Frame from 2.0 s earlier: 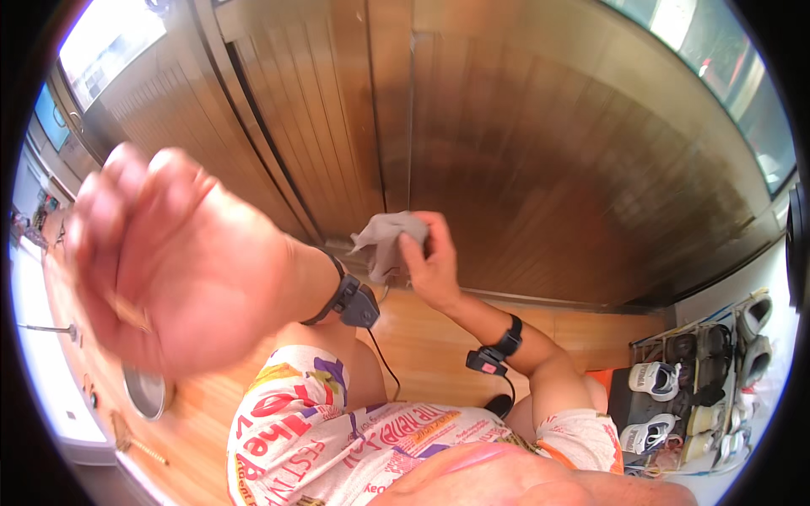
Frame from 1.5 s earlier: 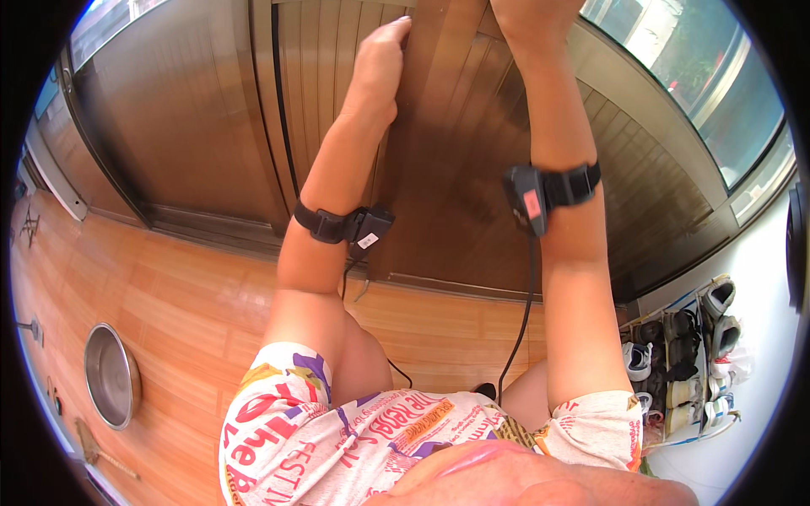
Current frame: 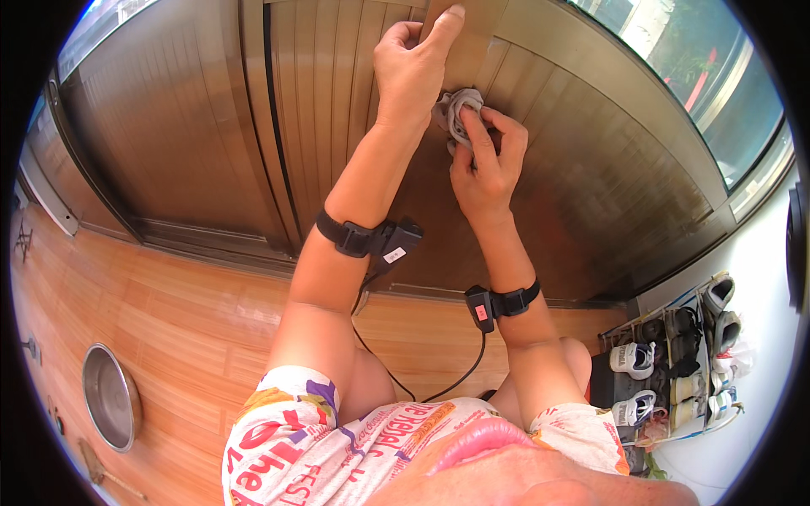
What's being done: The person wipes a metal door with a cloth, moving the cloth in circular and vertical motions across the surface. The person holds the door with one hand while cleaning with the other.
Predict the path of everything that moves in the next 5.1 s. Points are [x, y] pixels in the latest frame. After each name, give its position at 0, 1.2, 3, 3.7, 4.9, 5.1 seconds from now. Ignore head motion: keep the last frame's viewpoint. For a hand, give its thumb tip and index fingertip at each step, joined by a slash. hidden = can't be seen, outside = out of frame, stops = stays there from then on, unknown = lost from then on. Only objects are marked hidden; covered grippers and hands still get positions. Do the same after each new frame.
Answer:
gray cleaning cloth: [458, 114] [454, 112] [452, 111] [430, 91] [392, 237] [412, 169]
left hand: [450, 20]/[439, 36] outside/[443, 19] outside [367, 5]/[427, 26] [368, 5]/[450, 25] unknown
right hand: [471, 140]/[466, 112] [470, 139]/[463, 110] [468, 137]/[461, 110] [437, 99]/[421, 74] [391, 239]/[382, 234] [425, 185]/[410, 177]

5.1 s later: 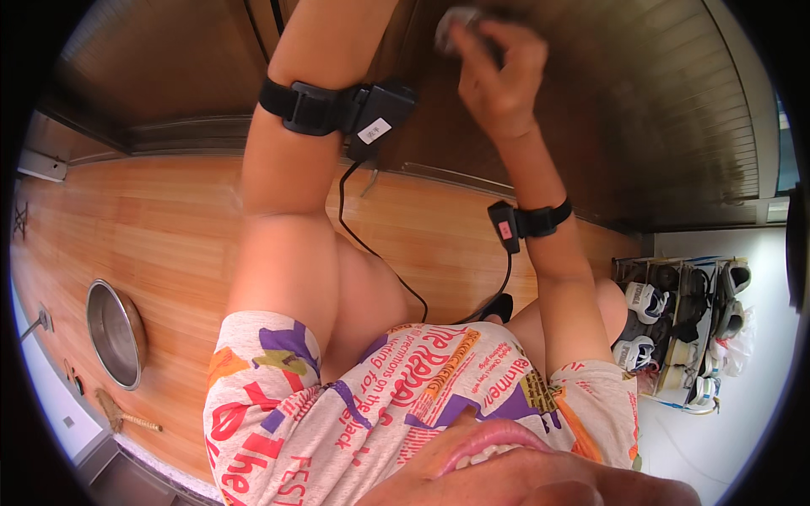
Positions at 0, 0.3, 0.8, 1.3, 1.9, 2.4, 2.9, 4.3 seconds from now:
gray cleaning cloth: [457, 28] [419, 112] [408, 133] [411, 78] [394, 155] outside hidden hidden
right hand: [472, 52]/[454, 38] [422, 113]/[415, 106] [416, 140]/[407, 133] [422, 93]/[412, 86] [403, 165]/[396, 156] outside unknown

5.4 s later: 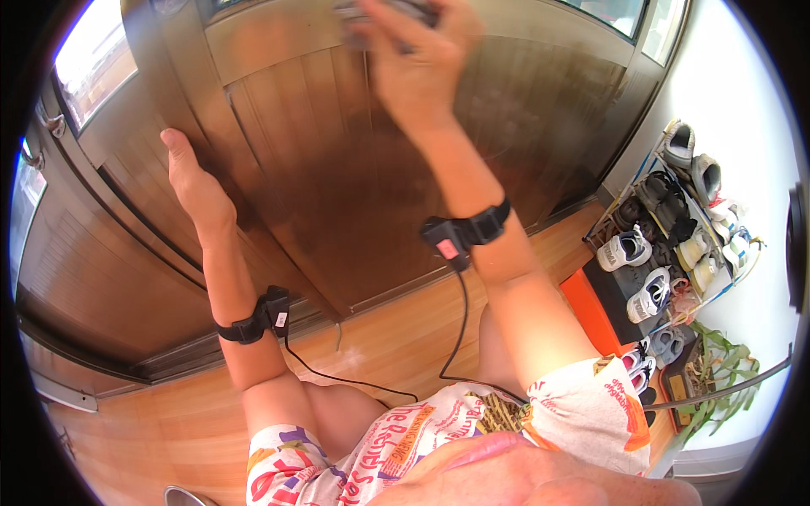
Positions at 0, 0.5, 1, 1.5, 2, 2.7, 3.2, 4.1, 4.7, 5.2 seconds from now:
gray cleaning cloth: [377, 18] [339, 31] [410, 14] outside [560, 15] [623, 45] hidden hidden [538, 211] [526, 231]
left hand: [162, 132]/[186, 112] [160, 138]/[180, 120] [148, 148]/[166, 132] [134, 161]/[148, 152] [116, 177]/[125, 180] [111, 189]/[118, 192] [113, 180]/[117, 187] [86, 198]/[104, 183] [78, 188]/[87, 183] [80, 181]/[94, 184]
right hand: [391, 23]/outside [359, 49]/[347, 32] [434, 42]/[438, 2] [508, 11]/outside [628, 40]/[643, 37] [628, 42]/[630, 33] [649, 18]/[652, 9] [622, 60]/[634, 51] [542, 208]/[547, 207] [529, 230]/[525, 233]

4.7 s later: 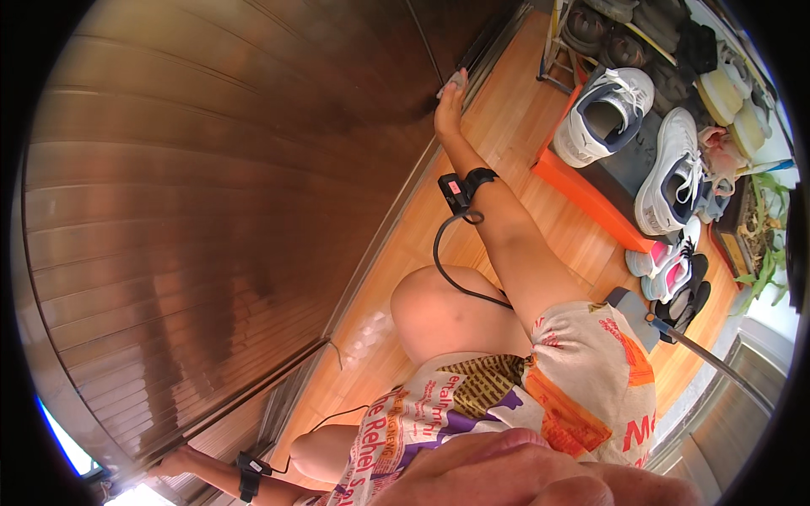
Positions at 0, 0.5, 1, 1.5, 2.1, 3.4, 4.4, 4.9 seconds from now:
gray cleaning cloth: [451, 83] [460, 104] [422, 41] [435, 79] [435, 115] [421, 135] [387, 83] [383, 129]
right hand: [452, 80]/[463, 67] [463, 102]/[462, 105] [408, 54]/[425, 42] [423, 83]/[434, 71] [422, 116]/[436, 104] [407, 146]/[422, 129] [386, 100]/[393, 68] [339, 62]/[341, 23]

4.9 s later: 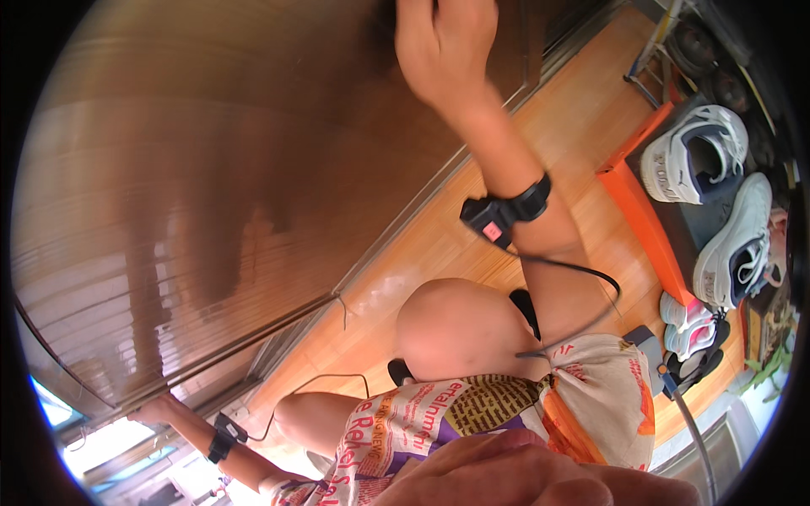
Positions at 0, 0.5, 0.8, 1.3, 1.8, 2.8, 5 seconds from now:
gray cleaning cloth: [454, 84] [439, 130] [264, 85] [355, 89] [458, 125] [532, 83] outside
right hand: outside [436, 139]/[416, 127] [324, 78]/[288, 65] [365, 115]/[332, 108] [447, 144]/[458, 116] [522, 88]/[537, 80] outside

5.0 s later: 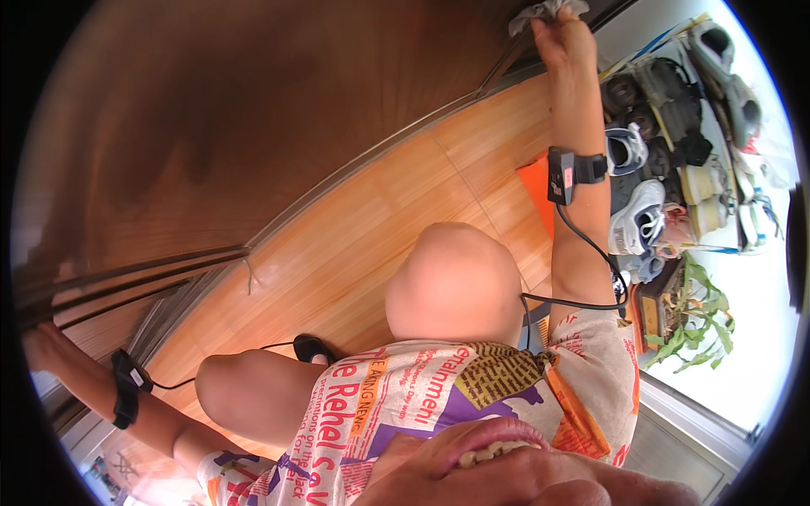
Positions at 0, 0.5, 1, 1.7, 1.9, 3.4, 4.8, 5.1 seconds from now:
gray cleaning cloth: [544, 13] outside [522, 14] [438, 79] [419, 97] [421, 25] [388, 91] [383, 110]

